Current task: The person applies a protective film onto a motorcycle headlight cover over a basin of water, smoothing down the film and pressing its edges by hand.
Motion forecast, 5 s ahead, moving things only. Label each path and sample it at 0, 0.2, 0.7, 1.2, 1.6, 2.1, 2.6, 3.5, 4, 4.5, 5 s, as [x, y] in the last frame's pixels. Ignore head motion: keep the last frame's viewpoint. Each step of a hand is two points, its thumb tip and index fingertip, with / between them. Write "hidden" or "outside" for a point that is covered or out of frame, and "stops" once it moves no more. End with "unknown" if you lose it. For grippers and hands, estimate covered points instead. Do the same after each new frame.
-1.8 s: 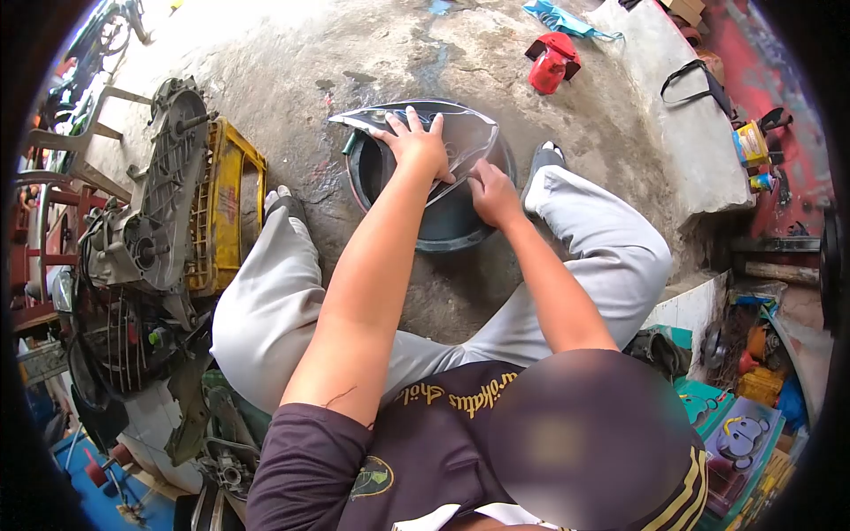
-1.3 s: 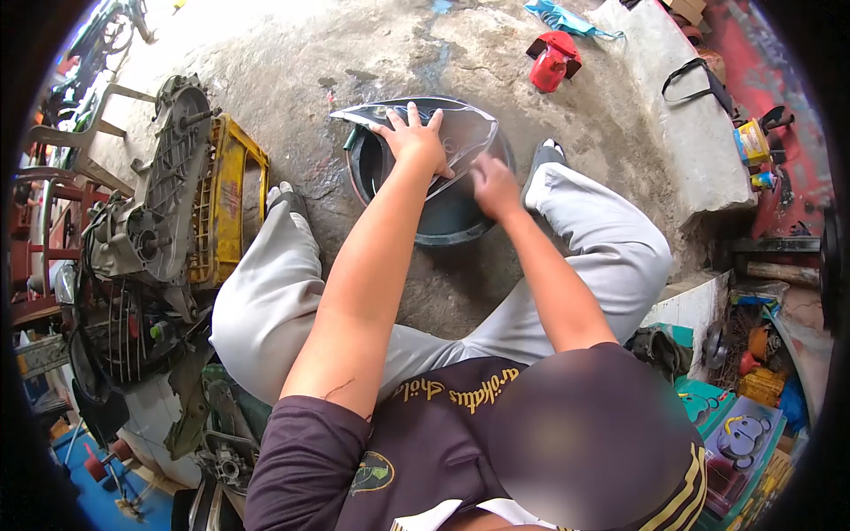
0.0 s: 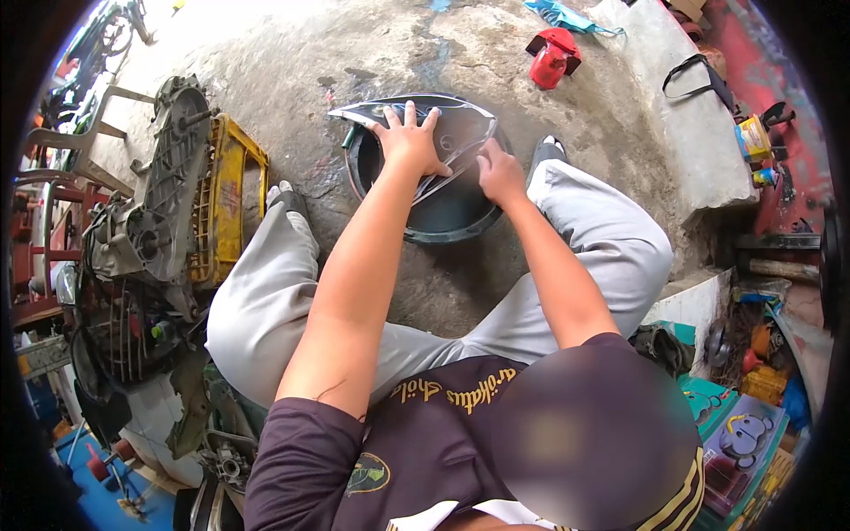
glossy black motorcycle cover panel: [434, 139] [434, 139] [434, 139] [433, 140] [431, 142] [431, 143] [430, 144] [394, 157] [415, 159] [422, 149] [419, 143]
right hand: [476, 159]/[480, 152] [475, 158]/[479, 152] [469, 166]/[473, 160] [471, 165]/[473, 158] [472, 165]/[477, 158] [470, 162]/[472, 155] [466, 163]/[470, 157] [483, 152]/[485, 147] [516, 136]/[515, 126] [539, 134]/[536, 125] [506, 123]/[500, 113]

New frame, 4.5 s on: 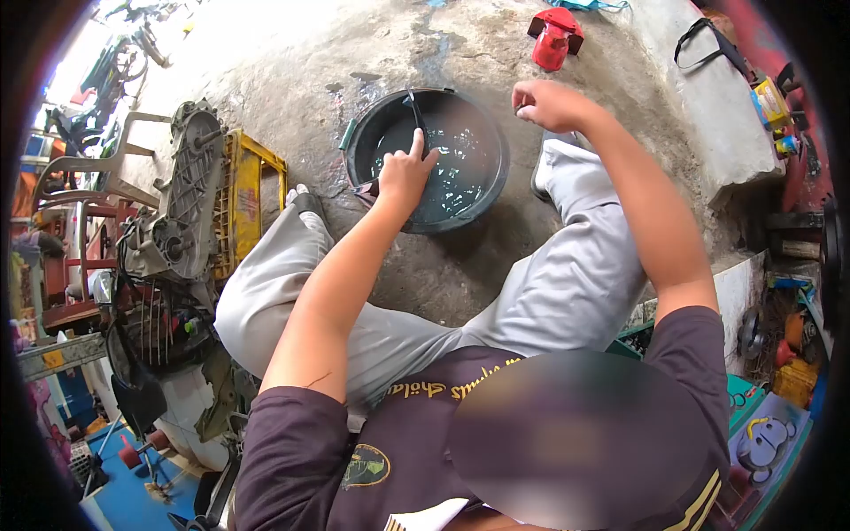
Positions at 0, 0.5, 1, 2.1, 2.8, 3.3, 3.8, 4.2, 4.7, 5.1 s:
glossy black motorcycle cover panel: [413, 143] [403, 138] [405, 140] [420, 140] [408, 135] [415, 123] [419, 119] [417, 120] stops
left hand: [412, 179]/[430, 151] [396, 138]/[398, 106] [377, 134]/[360, 113] [390, 133]/[379, 115] [375, 128]/[365, 111] [381, 112]/[374, 99] [392, 112]/[381, 96] [389, 115]/[375, 96] [399, 155]/[399, 120] [399, 155]/[399, 120]
right hand: [519, 114]/[516, 105] [482, 108]/[478, 99] [479, 105]/[476, 96] [486, 108]/[483, 101] [477, 122]/[472, 113] [481, 118]/[478, 111] [491, 128]/[487, 121] [497, 151]/[494, 144] [458, 193]/[462, 194] [443, 202]/[442, 205]

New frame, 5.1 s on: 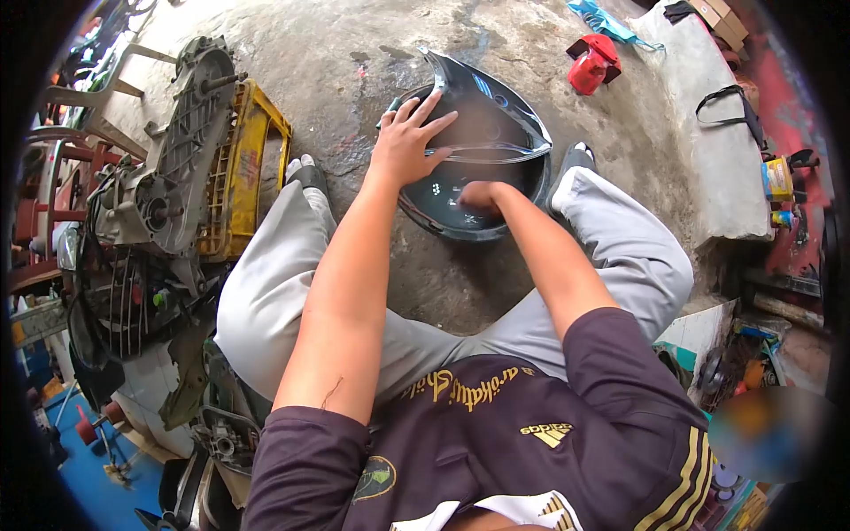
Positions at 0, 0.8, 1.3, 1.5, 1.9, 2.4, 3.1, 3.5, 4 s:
left hand: [446, 151]/[457, 114] [452, 160]/[458, 116] [457, 166]/[458, 116] [456, 166]/[458, 117] [457, 167]/[459, 118] [457, 167]/[459, 117] [453, 155]/[459, 119] stops
right hand: [465, 205]/[462, 207] [521, 137]/[517, 142] [504, 202]/[503, 198] [484, 202]/[485, 199] [473, 193]/[469, 201] [514, 132]/[508, 134] [467, 186]/[465, 172] [471, 188]/[469, 198] [541, 117]/[540, 121]

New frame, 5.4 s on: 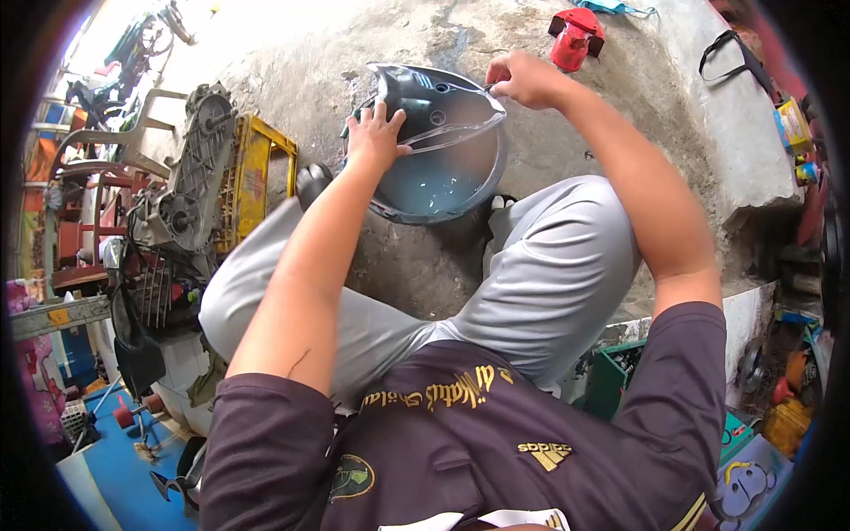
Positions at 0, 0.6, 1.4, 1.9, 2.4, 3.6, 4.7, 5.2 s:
glossy black motorcycle cover panel: [425, 114] [421, 114] [409, 119] [411, 108] [423, 107] [405, 112] [397, 113] [417, 133]
small dark piece of sandpaper: [490, 88] [477, 111] [462, 122] [468, 93] [478, 95] [462, 94] [450, 84] [478, 112]
left hand: [407, 152]/[400, 112] [399, 151]/[433, 102] [421, 142]/[414, 92] [431, 129]/[415, 80] [431, 125]/[424, 79] [417, 102]/[403, 82] [408, 100]/[384, 87] [435, 128]/[408, 111]
right hand: [493, 94]/[489, 85] [480, 118]/[477, 111] [462, 126]/[465, 122] [469, 94]/[467, 93] [478, 95]/[476, 96] [462, 94]/[460, 95] [451, 85]/[449, 84] [481, 112]/[480, 110]

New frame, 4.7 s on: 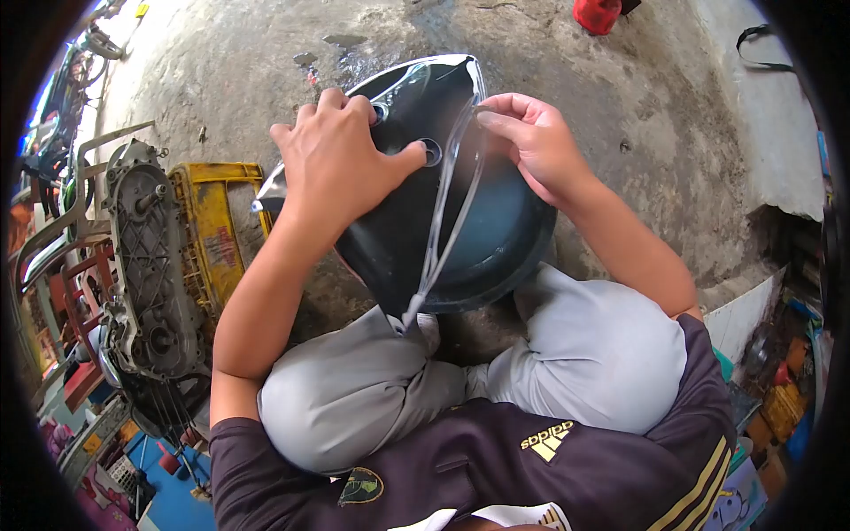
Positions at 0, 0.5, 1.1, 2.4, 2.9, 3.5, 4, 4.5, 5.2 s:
glossy black motorcycle cover panel: [394, 175] [429, 193] [436, 192] [438, 191] [436, 191] [436, 191] [426, 201] stops
small dark piece of sandpaper: [478, 112] [516, 144] [517, 170] [507, 202] [510, 200] [513, 201] [508, 194] [509, 194] [507, 187]
left hand: [410, 151]/[363, 125] [456, 182]/[408, 154] [461, 178]/[480, 126] [473, 204]/[478, 127] [471, 204]/[478, 128] [471, 203]/[475, 128] [477, 219]/[469, 132] unknown
right hand: [481, 115]/[474, 110] [522, 145]/[519, 140] [524, 185]/[522, 176] [518, 202]/[518, 196] [521, 204]/[517, 200] [522, 209]/[518, 203] [516, 200]/[512, 193] [515, 198]/[512, 193] [517, 191]/[514, 184]

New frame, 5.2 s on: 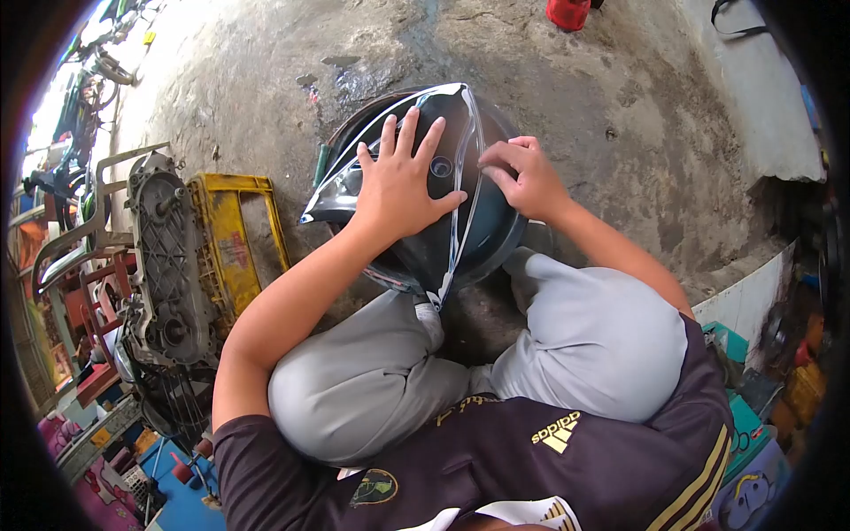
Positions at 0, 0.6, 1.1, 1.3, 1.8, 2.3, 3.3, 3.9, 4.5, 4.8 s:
small dark piece of sandpaper: [481, 169] [479, 175] [478, 182] [481, 181] [484, 181] [479, 180] [487, 170] [483, 179] [490, 168] [498, 173]
right hand: [490, 171]/[487, 165] [487, 178]/[484, 171] [488, 185]/[482, 180] [490, 186]/[483, 181] [489, 187]/[487, 185] [489, 187]/[485, 183] [491, 182]/[489, 176] [489, 186]/[488, 178] [496, 179]/[492, 167] [505, 177]/[502, 164]

